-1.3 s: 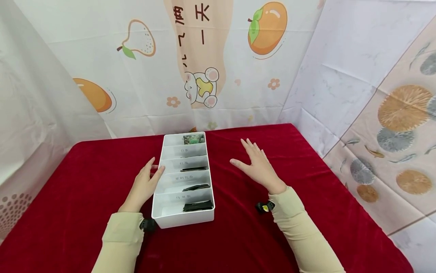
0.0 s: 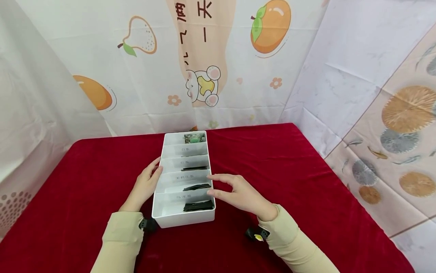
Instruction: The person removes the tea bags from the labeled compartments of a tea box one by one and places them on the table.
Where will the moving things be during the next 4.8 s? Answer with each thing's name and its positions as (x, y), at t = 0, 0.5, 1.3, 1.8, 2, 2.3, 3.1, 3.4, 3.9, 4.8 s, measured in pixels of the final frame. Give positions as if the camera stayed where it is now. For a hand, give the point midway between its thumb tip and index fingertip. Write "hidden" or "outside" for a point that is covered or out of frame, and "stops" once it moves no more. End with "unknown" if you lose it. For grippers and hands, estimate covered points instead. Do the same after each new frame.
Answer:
black tea bag with orange label: (198, 204) (198, 204) (196, 205) (196, 206) (196, 207) (195, 210) (198, 203) (199, 200) (209, 183) (228, 150)
right hand: (205, 187) (205, 201) (207, 214) (207, 215) (208, 215) (207, 212) (206, 199) (209, 193) (221, 173) (234, 135)

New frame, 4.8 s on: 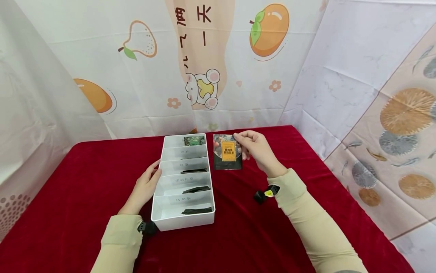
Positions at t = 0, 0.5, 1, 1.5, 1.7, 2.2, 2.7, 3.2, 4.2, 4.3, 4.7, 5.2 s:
black tea bag with orange label: (228, 152) (230, 142) (227, 140) (225, 147) (224, 152) (222, 156) stops
right hand: (234, 138) (235, 130) (235, 132) (233, 139) (232, 143) (230, 149) (227, 151) (226, 153) (226, 149) (225, 149) (220, 148) (210, 157)

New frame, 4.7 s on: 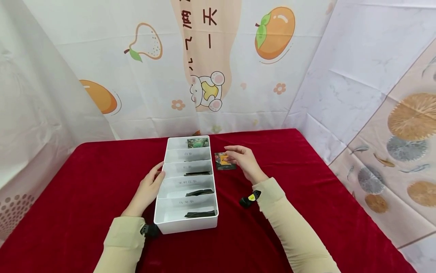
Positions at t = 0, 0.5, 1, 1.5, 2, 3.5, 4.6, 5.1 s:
right hand: (224, 150) (215, 159) (204, 183) (201, 211) (202, 225) (206, 221) (212, 224) (207, 216)

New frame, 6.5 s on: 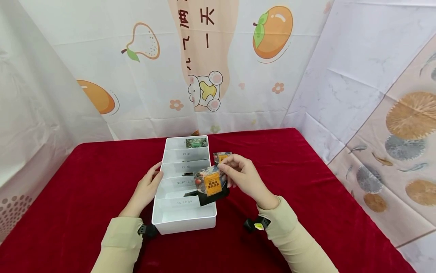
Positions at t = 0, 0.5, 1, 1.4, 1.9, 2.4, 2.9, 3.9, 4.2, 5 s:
black tea bag with orange label: (212, 184) (228, 159) (237, 144) (243, 143) (243, 151) (244, 155) stops
right hand: (218, 168) (233, 142) (241, 132) (246, 132) (248, 141) (248, 144) (248, 145) (249, 148) (248, 146) (228, 150)

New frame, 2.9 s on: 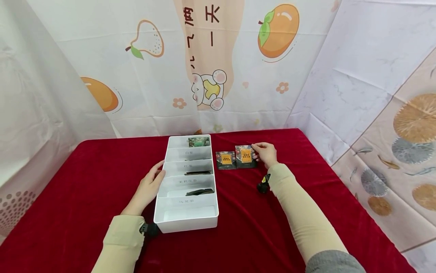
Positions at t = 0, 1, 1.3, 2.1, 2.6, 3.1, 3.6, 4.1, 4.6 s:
right hand: (251, 145) (252, 148) (251, 146) (231, 150) (214, 165) (203, 186) (201, 198) stops

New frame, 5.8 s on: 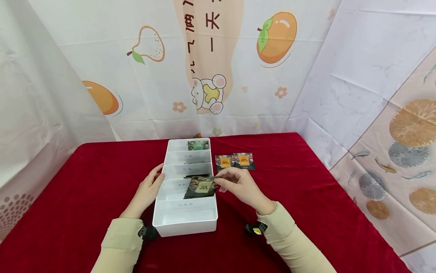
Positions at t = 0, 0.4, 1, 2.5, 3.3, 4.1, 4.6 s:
dark tea bag with pale green label: (202, 187) (208, 180) (219, 171) (256, 147) (262, 152) (262, 157) (261, 157)
right hand: (213, 182) (218, 173) (227, 160) (261, 134) (268, 142) (269, 148) (270, 148)

